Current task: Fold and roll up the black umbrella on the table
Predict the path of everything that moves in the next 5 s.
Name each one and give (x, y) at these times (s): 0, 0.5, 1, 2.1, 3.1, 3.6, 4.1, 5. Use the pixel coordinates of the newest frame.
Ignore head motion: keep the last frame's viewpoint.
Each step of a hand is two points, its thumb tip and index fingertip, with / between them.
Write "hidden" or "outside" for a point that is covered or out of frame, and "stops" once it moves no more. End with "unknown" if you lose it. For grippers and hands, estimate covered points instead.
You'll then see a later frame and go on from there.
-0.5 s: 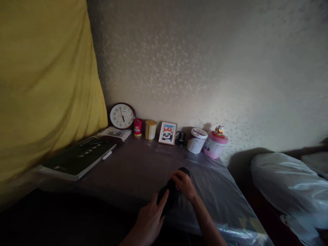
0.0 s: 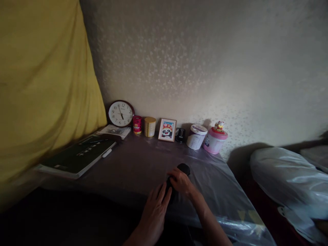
black folding umbrella: (174, 187) (175, 183) (172, 183) (169, 175) (187, 182) (171, 170) (175, 177) (183, 190)
left hand: (159, 209)/(172, 189) (153, 210)/(167, 185) (156, 202)/(161, 184) (156, 194)/(157, 185) (163, 203)/(159, 212) (165, 191)/(165, 185) unknown
right hand: (173, 179)/(165, 176) (197, 185)/(194, 183) (205, 190)/(202, 189) (207, 192)/(203, 189) unknown

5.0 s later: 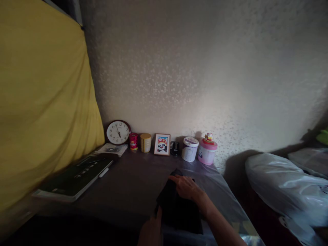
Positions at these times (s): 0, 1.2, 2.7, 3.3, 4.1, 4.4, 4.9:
left hand: (156, 233)/(161, 205) (162, 228)/(164, 208) (157, 230)/(166, 201) (159, 229)/(164, 198) (158, 224)/(164, 201) (160, 225)/(162, 203) (166, 224)/(168, 200)
right hand: (179, 185)/(169, 178) (166, 180)/(164, 181) (182, 174)/(178, 174) (191, 196)/(192, 195) (163, 180)/(164, 177) (161, 182)/(160, 182) (160, 189)/(155, 190)

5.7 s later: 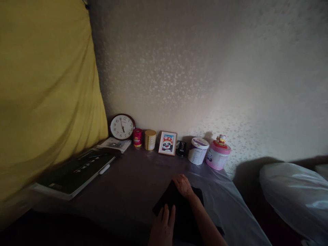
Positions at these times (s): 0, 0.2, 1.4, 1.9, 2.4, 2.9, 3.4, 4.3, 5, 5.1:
left hand: (165, 227)/(174, 207) (163, 229)/(173, 207) (163, 238)/(170, 208) (164, 238)/(164, 213) (177, 232)/(177, 209) (171, 232)/(175, 210) (167, 233)/(171, 205) (174, 232)/(169, 205) (162, 239)/(166, 203) (162, 239)/(166, 202)
right hand: (174, 179)/(171, 182) (185, 176)/(181, 176) (179, 184)/(179, 182) (168, 187)/(169, 183) (163, 198)/(160, 202) (171, 198)/(166, 196) (174, 178)/(170, 182) (200, 204)/(198, 205) (190, 201)/(187, 195) (191, 198)/(189, 191)

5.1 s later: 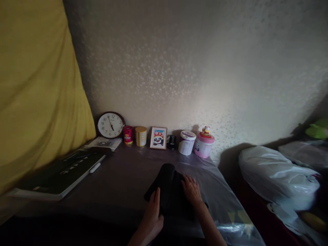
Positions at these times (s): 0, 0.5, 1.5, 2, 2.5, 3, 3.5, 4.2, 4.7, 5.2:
black folding umbrella: (170, 191) (170, 190) (169, 189) (166, 191) (166, 189) (165, 189) (165, 188) (164, 182) (164, 186) (165, 187)
left hand: (156, 218)/(159, 188) (156, 215)/(157, 188) (158, 219)/(160, 190) (156, 220)/(158, 198) (163, 208)/(166, 192) (161, 211)/(165, 189) (154, 207)/(164, 189) (146, 201)/(149, 175) (145, 205)/(148, 183) (151, 212)/(148, 184)
right hand: (181, 183)/(180, 178) (190, 180)/(188, 184) (175, 166)/(174, 172) (163, 168)/(162, 169) (157, 180)/(153, 182) (162, 171)/(158, 173) (169, 167)/(165, 167) (185, 179)/(182, 178) unknown

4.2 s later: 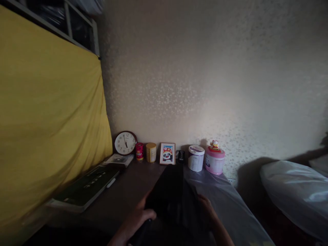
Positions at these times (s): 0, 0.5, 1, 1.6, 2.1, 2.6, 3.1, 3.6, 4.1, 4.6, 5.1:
black folding umbrella: (172, 198) (172, 202) (174, 204) (175, 205) (171, 207) (172, 209) (172, 206) (174, 209) (175, 208) stops
left hand: (154, 215)/(157, 189) (153, 220)/(156, 198) (160, 232)/(157, 201) (161, 235)/(161, 203) unknown

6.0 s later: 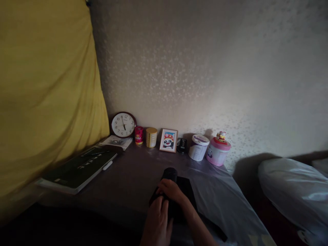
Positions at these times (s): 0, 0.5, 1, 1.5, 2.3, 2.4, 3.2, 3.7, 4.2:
left hand: (164, 217)/(165, 201) (167, 218)/(170, 200) (164, 221)/(167, 194) (167, 219)/(167, 193) (164, 229)/(163, 194) (165, 227)/(163, 194) (162, 220)/(161, 202) (164, 216)/(169, 200) (166, 214)/(172, 196)
right hand: (159, 184)/(158, 190) (163, 187)/(159, 189) (166, 173)/(162, 176) (191, 180)/(186, 177) (178, 182)/(177, 180) (172, 180)/(172, 177) (161, 185)/(159, 190) (164, 189)/(160, 189) (165, 175)/(161, 177)

